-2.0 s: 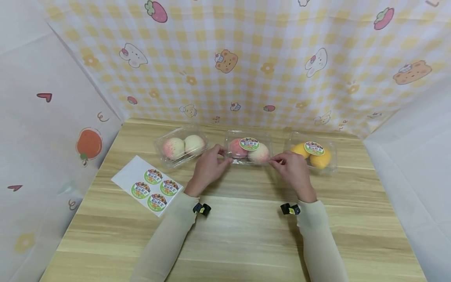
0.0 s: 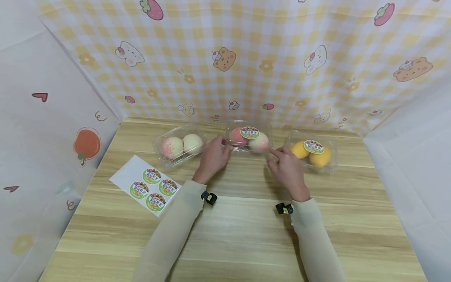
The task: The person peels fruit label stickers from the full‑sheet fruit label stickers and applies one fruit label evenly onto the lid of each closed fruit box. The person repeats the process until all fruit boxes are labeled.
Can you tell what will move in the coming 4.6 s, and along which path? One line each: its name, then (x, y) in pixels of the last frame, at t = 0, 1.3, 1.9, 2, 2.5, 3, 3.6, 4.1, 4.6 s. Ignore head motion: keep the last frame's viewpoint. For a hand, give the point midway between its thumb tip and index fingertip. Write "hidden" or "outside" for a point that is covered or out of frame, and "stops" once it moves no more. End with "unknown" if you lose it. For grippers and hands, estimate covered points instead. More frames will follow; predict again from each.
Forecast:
left hand: (228, 143) (228, 143) (224, 155) (220, 156) (196, 155) (169, 151) (161, 155) stops
right hand: (269, 155) (266, 155) (265, 153) (263, 153) (249, 159) (230, 156) (214, 147) (206, 144) (201, 142)

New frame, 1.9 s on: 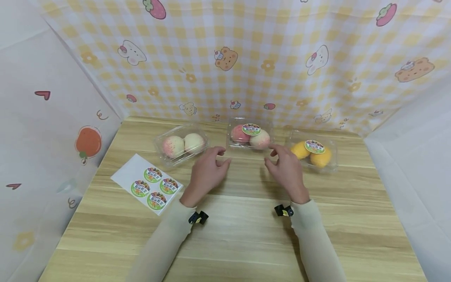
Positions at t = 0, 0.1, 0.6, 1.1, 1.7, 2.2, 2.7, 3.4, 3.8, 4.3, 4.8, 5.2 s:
clear peach box without label: (183, 145) (183, 145) (183, 145) (183, 145) (183, 144) (182, 145) (182, 145) (182, 145) (184, 146) (187, 149) (190, 151) (193, 153)
left hand: (225, 155) (221, 156) (197, 154) (171, 150) (162, 154) (161, 155) (164, 156) (164, 156) (166, 157) (168, 159) (171, 163) (172, 164)
right hand: (266, 152) (264, 153) (250, 158) (231, 155) (215, 147) (207, 144) (202, 141) (201, 143) (204, 146) (206, 149) (209, 153) (212, 157)

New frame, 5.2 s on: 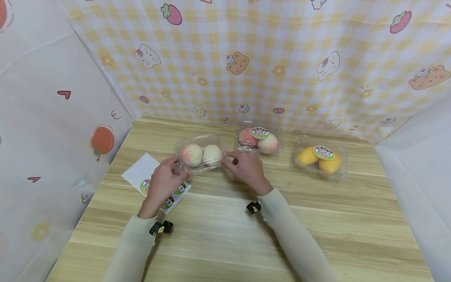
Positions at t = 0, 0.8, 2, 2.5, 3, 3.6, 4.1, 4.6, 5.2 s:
clear peach box without label: (202, 154) (207, 159) (215, 168) (218, 171) (223, 173) (226, 174) (228, 174) (231, 174) (235, 174)
left hand: (181, 165) (186, 169) (192, 179) (195, 181) (199, 182) (203, 182) (205, 182) (208, 181) (212, 181)
right hand: (220, 158) (227, 165) (235, 177) (238, 181) (244, 185) (248, 187) (249, 188) (252, 188) (256, 188)

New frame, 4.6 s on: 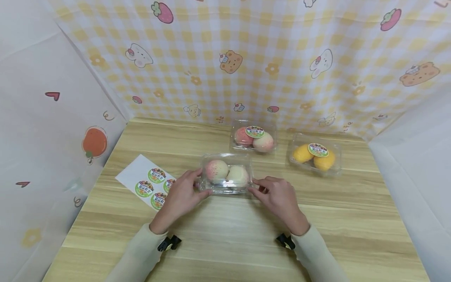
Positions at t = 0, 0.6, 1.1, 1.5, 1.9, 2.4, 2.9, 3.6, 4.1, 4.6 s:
clear peach box without label: (227, 174) (230, 173) (234, 174) (237, 173) (239, 173) (242, 173) (245, 173) stops
left hand: (204, 181) (207, 181) (211, 180) (214, 180) (216, 179) (220, 179) (222, 179) stops
right hand: (248, 187) (251, 187) (256, 187) (258, 187) (260, 188) (264, 188) (266, 188) stops

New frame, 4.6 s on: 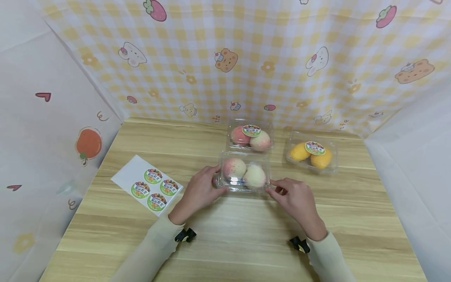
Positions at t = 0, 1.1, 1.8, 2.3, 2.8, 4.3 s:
fruit label sticker sheet: (147, 185) (147, 185) (147, 185) (147, 185) (147, 185) (156, 191)
left hand: (222, 178) (223, 178) (193, 176) (159, 171) (131, 171) (139, 176)

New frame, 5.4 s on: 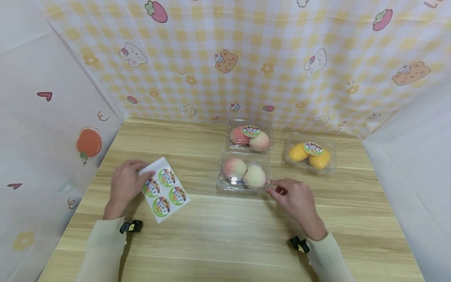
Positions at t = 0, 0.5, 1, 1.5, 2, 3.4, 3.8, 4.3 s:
fruit label sticker sheet: (162, 190) (173, 184) (179, 175) (189, 175) (207, 176) (231, 178) stops
left hand: (146, 170) (161, 164) (173, 163) (184, 163) (201, 163) (227, 162) stops
right hand: (266, 188) (266, 188) (266, 188) (266, 186) (265, 176) (239, 168) stops

